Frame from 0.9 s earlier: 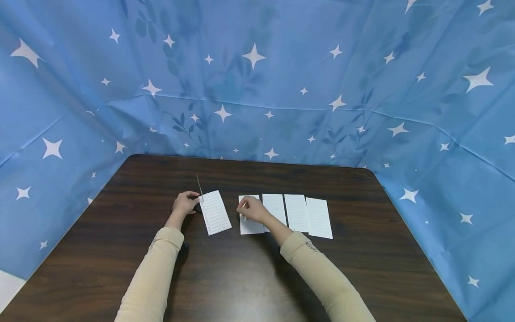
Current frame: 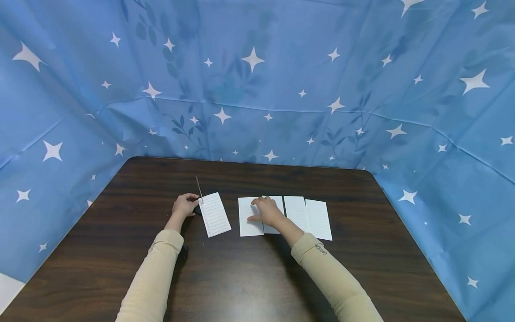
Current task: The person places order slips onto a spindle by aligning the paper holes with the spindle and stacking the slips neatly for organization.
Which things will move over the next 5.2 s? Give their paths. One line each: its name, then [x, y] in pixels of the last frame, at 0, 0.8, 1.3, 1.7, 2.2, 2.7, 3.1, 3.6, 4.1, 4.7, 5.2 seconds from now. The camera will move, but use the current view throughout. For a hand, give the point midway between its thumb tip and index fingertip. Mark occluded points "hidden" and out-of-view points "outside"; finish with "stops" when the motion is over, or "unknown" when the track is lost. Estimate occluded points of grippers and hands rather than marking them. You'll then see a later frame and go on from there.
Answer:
white lined order slip: [249, 216] [250, 217] [249, 216] [249, 209] [243, 199] [243, 206] [241, 204] [234, 197] [222, 192] [213, 190] [209, 186]
left hand: [200, 200] [200, 200] [200, 200] [201, 200] [200, 200] [200, 200] [200, 200] [196, 196] [193, 186] [195, 178] [194, 172]
right hand: [253, 212] [253, 215] [249, 211] [255, 199] [256, 198] [254, 206] [256, 207] [246, 201] [235, 196] [225, 194] [222, 193]

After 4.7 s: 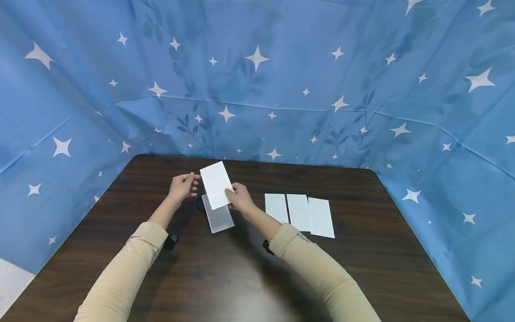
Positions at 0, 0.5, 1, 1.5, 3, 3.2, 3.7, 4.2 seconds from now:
white lined order slip: [217, 185] [213, 181] [210, 186] [210, 186] [214, 185] [215, 185] [215, 194] [216, 201]
left hand: [199, 176] [199, 170] [201, 172] [203, 172] [204, 171] [204, 171] [205, 180] [205, 186]
right hand: [229, 191] [225, 190] [223, 194] [222, 195] [226, 194] [227, 196] [229, 204] [231, 208]

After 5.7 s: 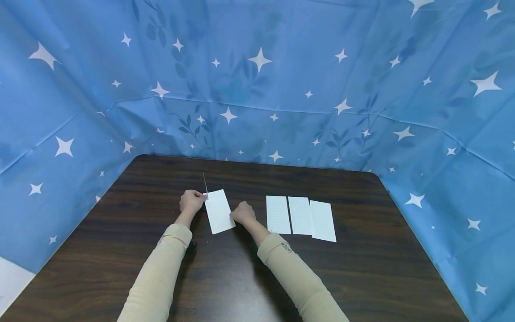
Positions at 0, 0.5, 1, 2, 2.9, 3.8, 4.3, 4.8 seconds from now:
right hand: [237, 218] [238, 216] [238, 217] [238, 219] [264, 204] [278, 212] [280, 213] [274, 208]

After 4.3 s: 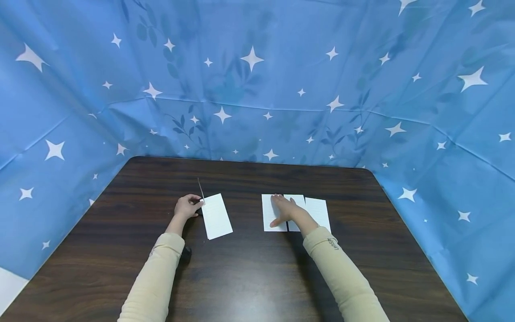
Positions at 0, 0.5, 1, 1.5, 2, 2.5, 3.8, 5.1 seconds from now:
white lined order slip: [273, 213] [271, 211] [267, 208] [270, 207] [266, 207] [262, 204] [243, 202] [214, 189]
left hand: [204, 202] [204, 201] [204, 202] [204, 201] [204, 201] [204, 201] [198, 199] [198, 172]
right hand: [275, 211] [270, 207] [274, 191] [274, 197] [274, 203] [271, 204] [254, 198] [227, 184]

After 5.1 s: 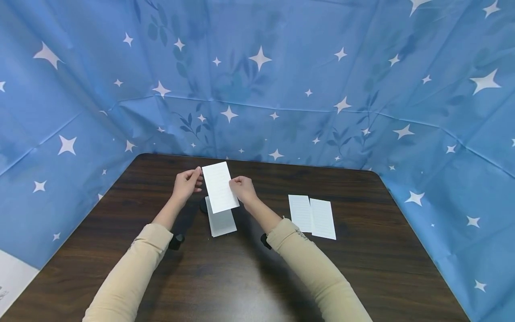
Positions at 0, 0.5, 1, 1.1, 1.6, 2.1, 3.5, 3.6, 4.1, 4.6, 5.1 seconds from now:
white lined order slip: [220, 187] [217, 189] [216, 189] [216, 189] [216, 188] [217, 187] [218, 188] [217, 188] [218, 199] [220, 205] [220, 209]
left hand: [205, 171] [207, 175] [206, 174] [206, 174] [207, 173] [208, 173] [207, 172] [207, 173] [208, 185] [208, 192] [208, 195]
right hand: [233, 183] [231, 185] [226, 192] [226, 192] [226, 192] [226, 192] [229, 196] [229, 196] [230, 205] [234, 210] [234, 215]

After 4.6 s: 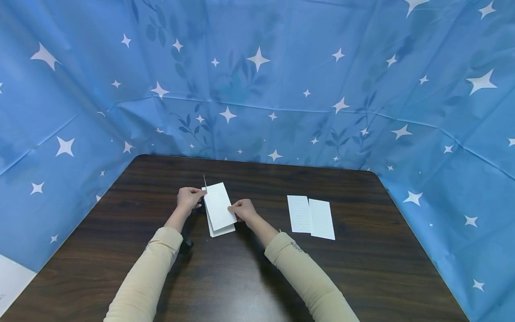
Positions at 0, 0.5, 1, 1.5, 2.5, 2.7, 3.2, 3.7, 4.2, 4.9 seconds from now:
right hand: [232, 211] [233, 215] [234, 220] [236, 221] [236, 220] [235, 218] [240, 218] [256, 222] [278, 220] [294, 216]

